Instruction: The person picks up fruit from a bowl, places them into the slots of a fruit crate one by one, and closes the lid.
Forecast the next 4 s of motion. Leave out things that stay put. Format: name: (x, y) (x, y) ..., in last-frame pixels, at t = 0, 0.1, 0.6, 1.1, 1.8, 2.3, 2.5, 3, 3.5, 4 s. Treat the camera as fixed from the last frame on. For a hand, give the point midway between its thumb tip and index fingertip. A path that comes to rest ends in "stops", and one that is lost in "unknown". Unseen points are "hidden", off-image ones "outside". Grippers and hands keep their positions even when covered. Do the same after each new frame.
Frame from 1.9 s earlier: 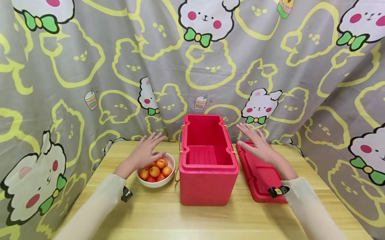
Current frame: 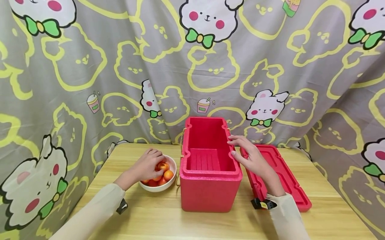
small orange fruit: (163, 167) (163, 167) (164, 166) (161, 161) (163, 144) (171, 122) (179, 117) (198, 123) (201, 134) (197, 137)
left hand: (163, 167) (164, 168) (165, 168) (164, 163) (165, 145) (173, 123) (181, 118) (201, 124) (203, 135) (199, 138)

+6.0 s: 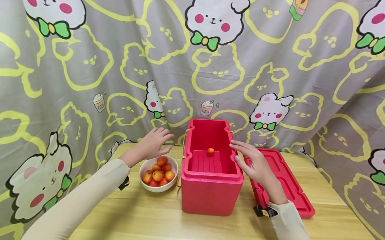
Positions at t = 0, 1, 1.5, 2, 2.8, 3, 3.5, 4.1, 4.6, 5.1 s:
small red-orange fruit: (162, 161) (162, 161) (163, 161) (163, 161) (164, 151) (166, 146) (171, 132) (191, 125) (203, 135) (203, 142)
left hand: (173, 143) (163, 162) (164, 163) (164, 162) (165, 152) (166, 147) (171, 133) (192, 125) (204, 136) (204, 144)

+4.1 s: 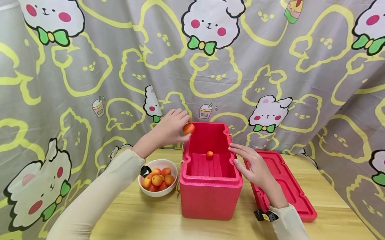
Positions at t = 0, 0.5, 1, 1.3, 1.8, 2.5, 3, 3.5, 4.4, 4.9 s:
small red-orange fruit: (188, 129) (200, 138) (201, 146) (201, 146) (206, 171) hidden hidden hidden hidden hidden
left hand: (190, 128) (202, 139) (202, 147) (202, 148) (204, 148) (197, 142) (184, 137) (171, 150) (170, 177) (172, 179)

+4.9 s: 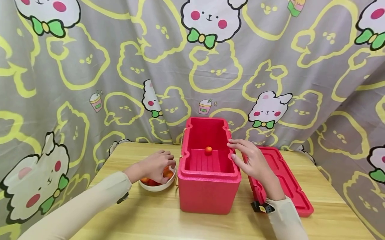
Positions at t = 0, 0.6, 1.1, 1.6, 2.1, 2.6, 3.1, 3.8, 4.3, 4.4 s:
small orange fruit: (168, 173) (169, 172) (169, 170) (167, 165) (165, 153) (166, 141) (174, 132) (190, 130) (198, 139) (198, 139)
left hand: (170, 174) (171, 174) (170, 173) (167, 167) (165, 156) (165, 143) (173, 133) (190, 132) (199, 141) (200, 141)

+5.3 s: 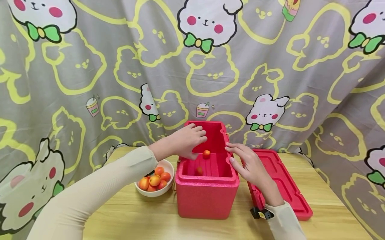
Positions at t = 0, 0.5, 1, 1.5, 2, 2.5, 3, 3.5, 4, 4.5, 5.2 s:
small yellow-orange fruit: (155, 181) (155, 181) (155, 181) (155, 181) (155, 181) (155, 181) (158, 175) (159, 174) (159, 172) (160, 158) (179, 132)
left hand: (201, 150) (201, 150) (200, 148) (182, 138) (166, 154) (160, 173) (157, 176) (160, 175) (160, 173) (160, 160) (179, 134)

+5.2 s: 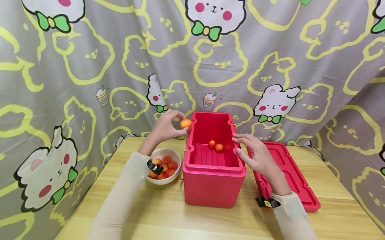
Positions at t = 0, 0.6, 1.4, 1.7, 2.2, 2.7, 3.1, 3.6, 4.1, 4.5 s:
small yellow-orange fruit: (186, 123) (205, 125) (209, 132) (221, 166) stops
left hand: (186, 125) (204, 125) (209, 132) (209, 132) (208, 132) (197, 130) (181, 133) (168, 149) (158, 168) (155, 172)

